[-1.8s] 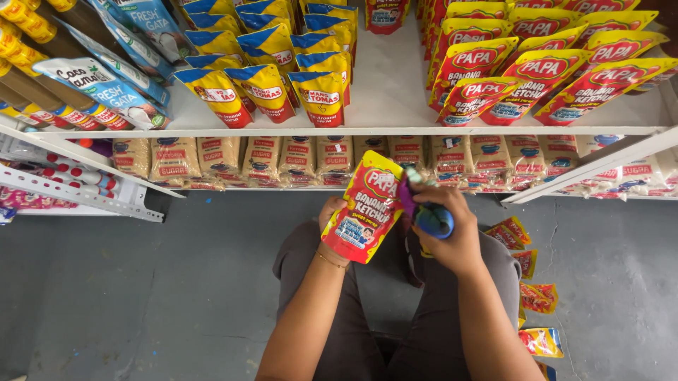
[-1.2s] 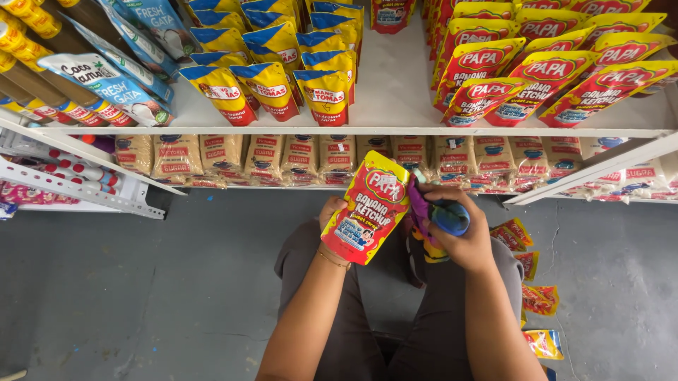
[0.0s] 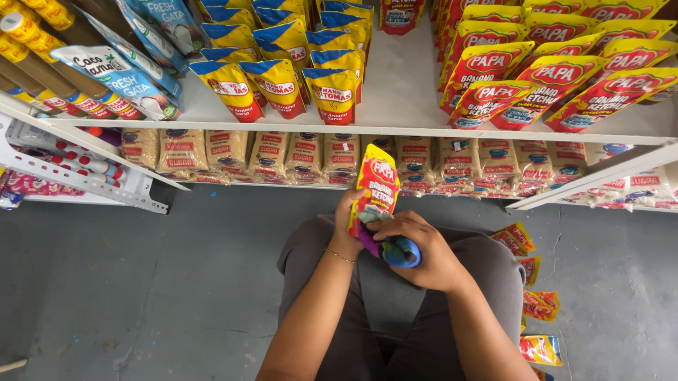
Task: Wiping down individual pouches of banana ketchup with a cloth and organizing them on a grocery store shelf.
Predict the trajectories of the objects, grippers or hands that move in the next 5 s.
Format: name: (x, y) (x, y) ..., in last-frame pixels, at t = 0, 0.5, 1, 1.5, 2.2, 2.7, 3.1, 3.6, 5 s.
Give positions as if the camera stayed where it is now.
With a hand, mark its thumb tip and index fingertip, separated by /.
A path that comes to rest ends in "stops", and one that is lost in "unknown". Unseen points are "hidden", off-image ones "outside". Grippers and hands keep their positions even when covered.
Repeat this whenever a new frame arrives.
red and yellow banana ketchup pouch: (376, 188) (377, 194) (395, 208) (395, 203) (401, 203) (387, 201) (389, 184) (388, 205) (367, 187)
purple and blue multicolored cloth: (390, 247) (397, 241) (430, 205) (411, 214) (438, 203) (440, 198) (384, 222) (407, 207) (375, 241)
left hand: (361, 187)/(378, 179) (360, 190)/(381, 180) (377, 189)/(397, 177) (383, 197)/(398, 167) (365, 179)/(396, 176) (369, 184)/(385, 180) (367, 185)/(404, 172) (369, 185)/(393, 181) (332, 167)/(379, 164)
right hand: (386, 261)/(375, 239) (394, 253)/(382, 232) (413, 205)/(426, 179) (379, 219)/(398, 187) (415, 206)/(422, 196) (431, 192)/(453, 178) (361, 249)/(373, 206) (392, 213)/(405, 184) (359, 252)/(357, 218)

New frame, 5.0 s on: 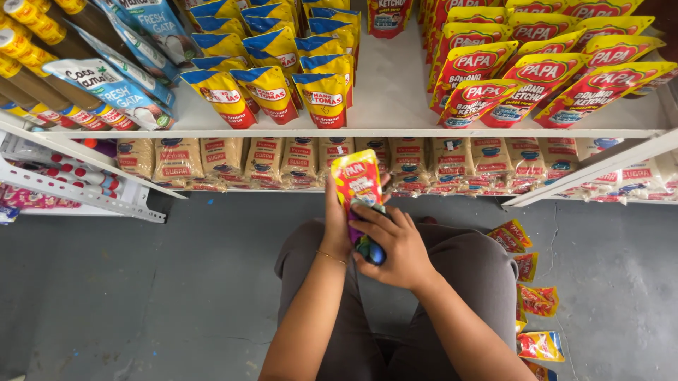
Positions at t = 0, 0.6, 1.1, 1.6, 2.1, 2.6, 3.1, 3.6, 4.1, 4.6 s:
red and yellow banana ketchup pouch: (358, 190) (354, 190) (379, 214) (347, 196) (379, 215) (349, 196) (369, 207) (342, 193) (338, 193) (362, 193)
purple and blue multicolored cloth: (367, 243) (365, 251) (394, 219) (377, 244) (406, 211) (389, 236) (404, 221) (380, 251) (393, 235) (377, 248)
left hand: (322, 172)/(369, 167) (321, 166)/(354, 159) (365, 183)/(391, 190) (310, 164)/(351, 162) (353, 175)/(384, 180) (310, 168)/(354, 161) (342, 171)/(377, 172) (300, 185)/(333, 169) (294, 176)/(328, 158) (337, 171)/(363, 170)
right hand: (352, 255)/(348, 222) (356, 262)/(350, 238) (381, 230)/(383, 205) (372, 260)/(356, 230) (396, 223)/(393, 190) (381, 254)/(368, 224) (393, 237)/(387, 206) (374, 266)/(364, 238) (386, 252)/(375, 226) (373, 262)/(360, 234)

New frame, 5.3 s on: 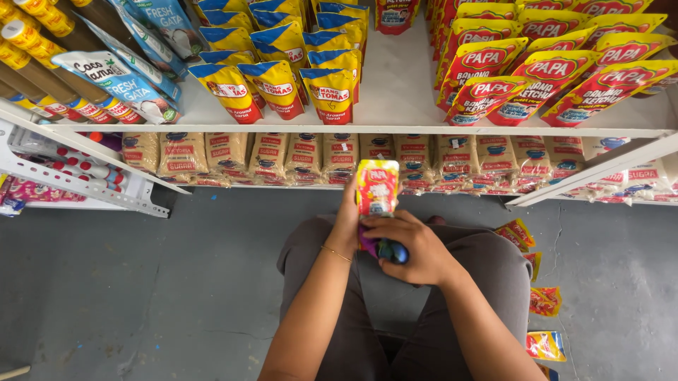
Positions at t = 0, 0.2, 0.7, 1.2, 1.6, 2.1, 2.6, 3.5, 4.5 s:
red and yellow banana ketchup pouch: (377, 195) (367, 195) (382, 212) (368, 202) (372, 206) (375, 206) (372, 202) (388, 212) (406, 13)
purple and blue multicolored cloth: (383, 248) (385, 254) (409, 218) (396, 237) (403, 222) (407, 216) (392, 225) (414, 212) outside
left hand: (353, 167)/(380, 169) (339, 165)/(370, 166) (371, 183)/(393, 189) (339, 166)/(379, 168) (352, 164)/(388, 168) (351, 173)/(381, 176) (350, 163)/(384, 167) (372, 183)/(395, 173) outside
right hand: (381, 264)/(365, 237) (386, 270)/(369, 250) (398, 234)/(391, 205) (393, 254)/(380, 229) (393, 240)/(386, 211) (395, 232)/(393, 202) (380, 243)/(376, 212) (401, 207)/(401, 189) outside

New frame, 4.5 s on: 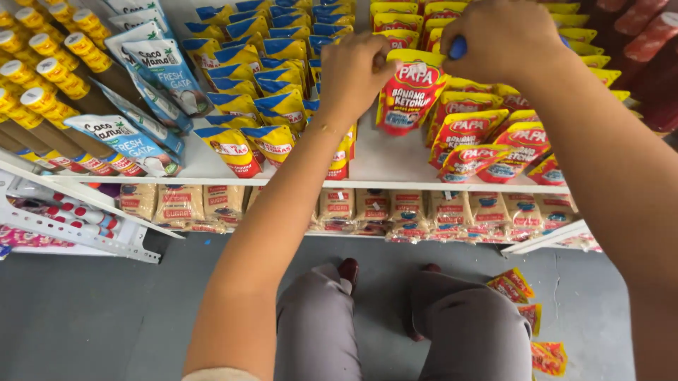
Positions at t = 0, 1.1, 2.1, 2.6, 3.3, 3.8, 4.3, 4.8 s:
red and yellow banana ketchup pouch: (409, 93) (406, 73) hidden hidden (401, 83) stops
purple and blue multicolored cloth: (458, 48) hidden (514, 357) (524, 361) (473, 363) (391, 254) (392, 245) (418, 230)
red and yellow banana ketchup pouch: hidden hidden (515, 338) (539, 322) (397, 287) (375, 278) (378, 215) (388, 236)
left hand: (394, 63)/(385, 62) (403, 36)/(402, 31) (513, 327)/(503, 316) (502, 327)/(517, 299) (374, 269)/(425, 252) (348, 248)/(388, 245) (352, 202)/(382, 202) (372, 218)/(400, 220)

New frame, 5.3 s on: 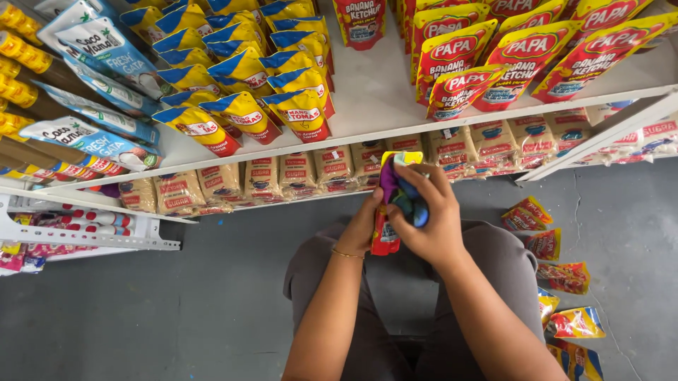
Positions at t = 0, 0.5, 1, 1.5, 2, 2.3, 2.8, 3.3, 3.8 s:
purple and blue multicolored cloth: (404, 196) (403, 197) (411, 193) (413, 190) (374, 247) (390, 218) (385, 236) (409, 201) (398, 232)
red and yellow banana ketchup pouch: (388, 205) (390, 207) (392, 206) (391, 206) (351, 183) (379, 193) (347, 184) (375, 200) (342, 185)
left hand: (369, 186)/(395, 194) (372, 181)/(396, 195) (373, 187)/(401, 182) (381, 184)/(407, 186) (319, 162)/(352, 146) (354, 173)/(386, 169) (308, 164)/(351, 145) (340, 167)/(389, 164) (298, 165)/(349, 141)
right hand: (391, 206)/(396, 166) (391, 211)/(395, 170) (397, 206)/(402, 167) (400, 206)/(403, 167) (375, 263)/(358, 233) (387, 235)/(377, 199) (385, 252)/(366, 219) (401, 219)/(393, 185) (397, 248)/(378, 219)

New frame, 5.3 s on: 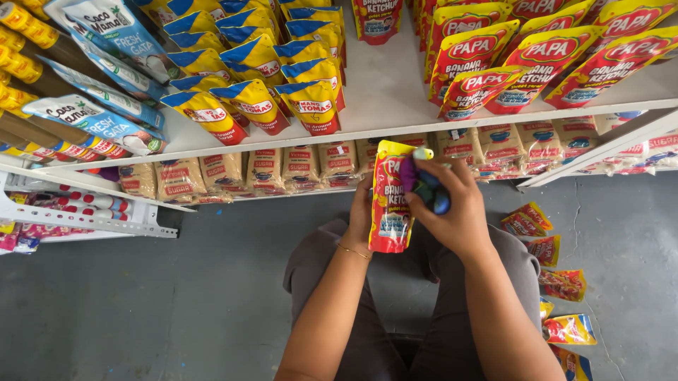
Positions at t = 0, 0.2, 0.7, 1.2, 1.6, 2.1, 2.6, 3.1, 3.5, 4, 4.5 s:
purple and blue multicolored cloth: (425, 185) (396, 216) (415, 209) (401, 216) (391, 220) (404, 205) (417, 195) (390, 231) (430, 184) (400, 223) (436, 178)
red and yellow banana ketchup pouch: (393, 198) (377, 180) (381, 174) (366, 167) (392, 174) (398, 189) (396, 192) (375, 173) (395, 192) (368, 173) (390, 188)
left hand: (368, 170)/(399, 173) (359, 172)/(386, 169) (373, 168)/(365, 153) (345, 163)/(361, 156) (360, 165)/(391, 164) (364, 166)/(400, 164) (378, 175)/(400, 171) (351, 162)/(376, 157) (373, 174)/(398, 176) (336, 160)/(361, 152) (362, 168)/(390, 167)
right hand: (406, 201)/(414, 164) (388, 234)/(382, 199) (402, 229)/(397, 195) (393, 232)/(387, 199) (386, 238)/(378, 206) (397, 220)/(394, 188) (411, 212)/(408, 180) (392, 244)/(378, 216) (416, 202)/(418, 169) (397, 237)/(384, 208) (419, 191)/(426, 160)

